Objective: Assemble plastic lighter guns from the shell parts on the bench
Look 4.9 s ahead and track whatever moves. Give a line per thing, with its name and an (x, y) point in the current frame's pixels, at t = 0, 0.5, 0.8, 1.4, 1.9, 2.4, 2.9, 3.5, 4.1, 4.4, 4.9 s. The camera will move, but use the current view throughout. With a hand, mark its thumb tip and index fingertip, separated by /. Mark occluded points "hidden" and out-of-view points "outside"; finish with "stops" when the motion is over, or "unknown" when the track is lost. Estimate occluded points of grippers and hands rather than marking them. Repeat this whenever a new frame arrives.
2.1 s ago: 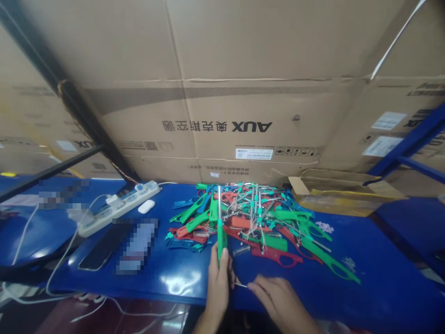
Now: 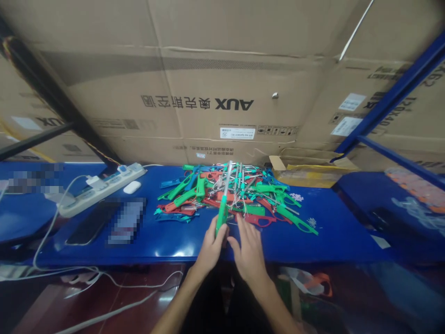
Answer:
assembled green lighter gun: (223, 209) (276, 215) (279, 216) (294, 204) (312, 190) (313, 203) (326, 216) (431, 258) (347, 195) (326, 156) hidden
left hand: (227, 225)/(228, 220) (237, 232)/(236, 213) (234, 223)/(238, 223) (237, 227)/(241, 229) (236, 226)/(241, 229) (237, 228)/(242, 231) (237, 229)/(242, 231) (238, 229)/(241, 230) (238, 229)/(241, 231) (237, 228)/(241, 230) (233, 216)/(236, 219)
right hand: (232, 234)/(235, 214) (268, 234)/(280, 219) (288, 234)/(283, 227) (299, 218)/(295, 214) (320, 201)/(318, 198) (318, 213)/(316, 214) (329, 230)/(326, 231) (423, 264)/(399, 265) (350, 209)/(364, 200) (341, 154)/(346, 142) (307, 183)/(311, 172)

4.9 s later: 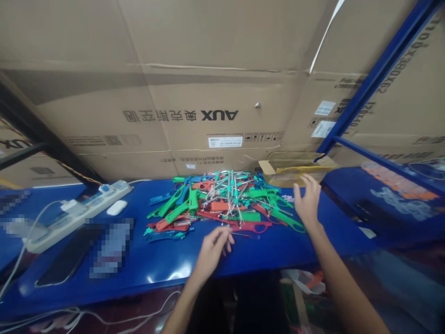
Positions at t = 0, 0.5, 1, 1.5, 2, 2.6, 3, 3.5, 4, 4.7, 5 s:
green lighter shell half: hidden hidden hidden hidden (224, 197) (221, 237) (222, 243) stops
left hand: (228, 226)/(233, 229) (227, 176)/(227, 175) (190, 168)/(193, 166) (198, 194)/(189, 187) (227, 194)/(220, 193) (220, 201)/(231, 197) (224, 202)/(232, 200) (220, 195)/(225, 194) (220, 198)/(223, 197) (213, 188)/(214, 184) (220, 195)/(221, 192)
right hand: (295, 184)/(297, 173) (250, 181)/(245, 180) (249, 193)/(249, 187) (249, 186)/(246, 180) (228, 198)/(225, 192) (225, 228)/(225, 227) (233, 202)/(233, 201) (236, 194)/(237, 195) (235, 194)/(233, 191) (237, 192)/(233, 192) (229, 200)/(225, 195)

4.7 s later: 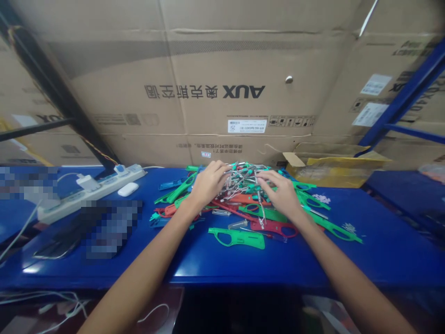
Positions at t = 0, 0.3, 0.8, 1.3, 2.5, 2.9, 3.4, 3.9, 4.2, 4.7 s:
metal nozzle tube with white wires: hidden hidden hidden (240, 177) (237, 178) (215, 223) (207, 232) stops
left hand: (231, 174)/(232, 170) (238, 183)/(239, 181) (241, 186)/(243, 184) (241, 180)/(243, 177) (238, 181)/(241, 177) (223, 227)/(224, 223) (213, 234)/(218, 233) (215, 236)/(221, 232) (214, 236)/(220, 233) (215, 237)/(216, 237)
right hand: (259, 180)/(254, 180) (249, 190)/(243, 185) (251, 188)/(248, 183) (257, 179)/(254, 179) (259, 187)/(259, 184) (252, 238)/(248, 236) (245, 242)/(239, 238) (248, 243)/(245, 245) (247, 241)/(245, 243) (245, 236)/(241, 239)

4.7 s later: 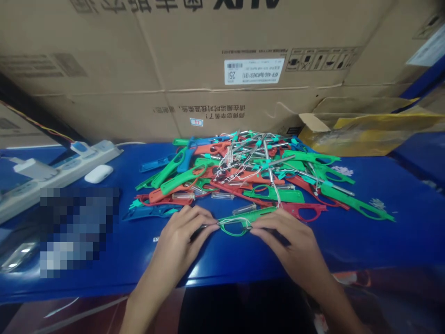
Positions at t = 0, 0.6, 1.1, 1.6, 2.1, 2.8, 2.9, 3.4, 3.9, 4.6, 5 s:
green lighter shell half: (250, 222) (250, 230) (249, 234) (253, 238) (255, 240) (252, 232) (252, 232) (253, 233) (253, 234) (252, 233) (254, 237)
left hand: (217, 228)/(219, 228) (219, 228)/(220, 226) (223, 231)/(223, 225) (222, 226)/(220, 229) (221, 226)/(220, 227) (219, 236)/(229, 229) (219, 236)/(230, 228) (221, 230)/(227, 221) (221, 228)/(221, 227) stops
right hand: (257, 228)/(252, 231) (256, 223)/(252, 222) (255, 235)/(252, 238) (254, 234)/(252, 235) (252, 230)/(251, 229) (247, 229)/(240, 219) (247, 228)/(241, 219) (248, 226)/(238, 218) (246, 228)/(237, 218) (244, 230)/(238, 219) (242, 234)/(237, 223)

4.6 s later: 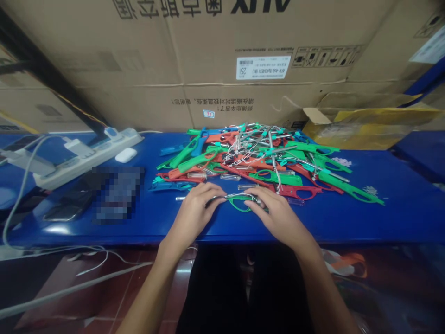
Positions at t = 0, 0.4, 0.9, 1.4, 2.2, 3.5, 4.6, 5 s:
right hand: (247, 203)/(242, 194) (245, 205)/(241, 197) (259, 208)/(252, 211) (261, 208)/(254, 207) (260, 221)/(252, 205) (247, 224)/(238, 207) (252, 213)/(247, 205) (265, 210)/(263, 209)

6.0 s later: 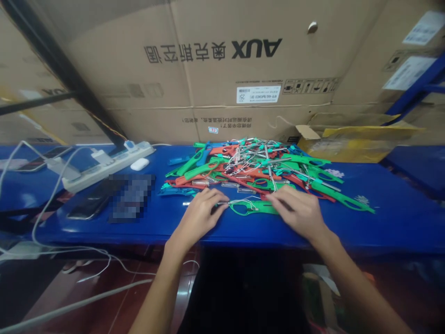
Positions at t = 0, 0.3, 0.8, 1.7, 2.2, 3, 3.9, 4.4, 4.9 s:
left hand: (229, 205)/(231, 204) (229, 208)/(231, 201) (207, 11)/(233, 42) (219, 155)/(216, 159) (219, 156)/(216, 161) (254, 170)/(254, 159) (245, 202)/(244, 207) unknown
right hand: (269, 201)/(267, 205) (274, 142)/(278, 149) (281, 146)/(283, 153) (266, 171)/(265, 174) (265, 171)/(266, 173) (252, 162)/(249, 166) (254, 208)/(265, 203) stops

